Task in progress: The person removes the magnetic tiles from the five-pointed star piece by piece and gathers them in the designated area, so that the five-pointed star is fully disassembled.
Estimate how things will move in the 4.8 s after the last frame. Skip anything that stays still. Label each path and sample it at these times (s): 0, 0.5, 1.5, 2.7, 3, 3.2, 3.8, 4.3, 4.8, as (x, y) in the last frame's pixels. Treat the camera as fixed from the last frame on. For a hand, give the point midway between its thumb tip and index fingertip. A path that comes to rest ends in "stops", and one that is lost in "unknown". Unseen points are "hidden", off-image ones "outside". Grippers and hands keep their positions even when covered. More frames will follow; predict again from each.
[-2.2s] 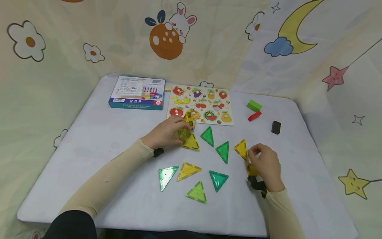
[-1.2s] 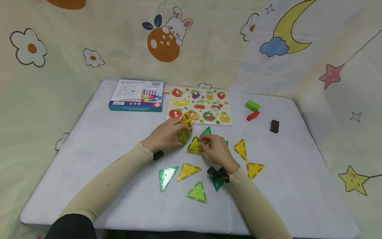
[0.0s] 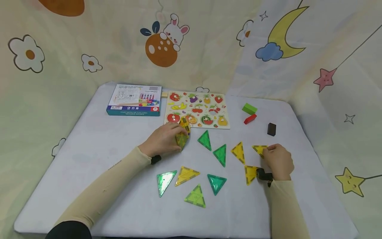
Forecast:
yellow triangular magnetic tile: hidden hidden (187, 140) (187, 139) (185, 138) (186, 138) (195, 138) (203, 154) (199, 158)
yellow triangular magnetic tile: (186, 124) (186, 124) (180, 128) (179, 132) (178, 132) hidden hidden hidden hidden
yellow triangular magnetic tile: hidden (181, 128) (177, 132) (176, 135) (175, 134) hidden hidden hidden hidden
left hand: (185, 144) (180, 118) (179, 129) (170, 131) (181, 135) (185, 140) stops
right hand: (270, 153) (229, 148) (189, 149) (194, 146) (193, 145) (192, 144) (198, 143) (208, 157) (201, 151)

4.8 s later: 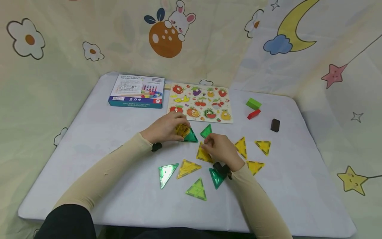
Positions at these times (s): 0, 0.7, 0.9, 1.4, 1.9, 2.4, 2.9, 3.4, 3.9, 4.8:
yellow triangular magnetic tile: (184, 131) (185, 131) (185, 131) (185, 131) (186, 134) (185, 141) (190, 141) (194, 139) (190, 137) (182, 146)
green triangular magnetic tile: (191, 137) (191, 137) (191, 137) (191, 137) (188, 137) (186, 142) (191, 142) (195, 139) (188, 138) (158, 135)
left hand: (188, 134) (187, 134) (186, 134) (185, 131) (184, 131) (185, 132) (188, 130) (191, 126) (191, 130) (161, 130)
right hand: (204, 146) (194, 135) (195, 133) (191, 134) (195, 139) (194, 142) (199, 140) (204, 139) (200, 137) (192, 147)

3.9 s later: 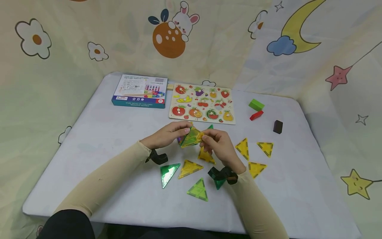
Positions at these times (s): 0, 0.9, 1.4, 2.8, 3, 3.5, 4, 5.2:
yellow triangular magnetic tile: (192, 137) (184, 146) (172, 150) (159, 153) stops
green triangular magnetic tile: (190, 138) (160, 134) (151, 127) (148, 126) stops
yellow triangular magnetic tile: (187, 127) (187, 128) (187, 128) (187, 129) (191, 131) (217, 131) (247, 128) (254, 129)
left hand: (193, 130) (164, 130) (154, 123) (182, 135) (181, 136) (181, 136) (181, 137) (182, 134)
right hand: (202, 137) (194, 147) (180, 150) (189, 139) (193, 140) (219, 133) (250, 132) (192, 138)

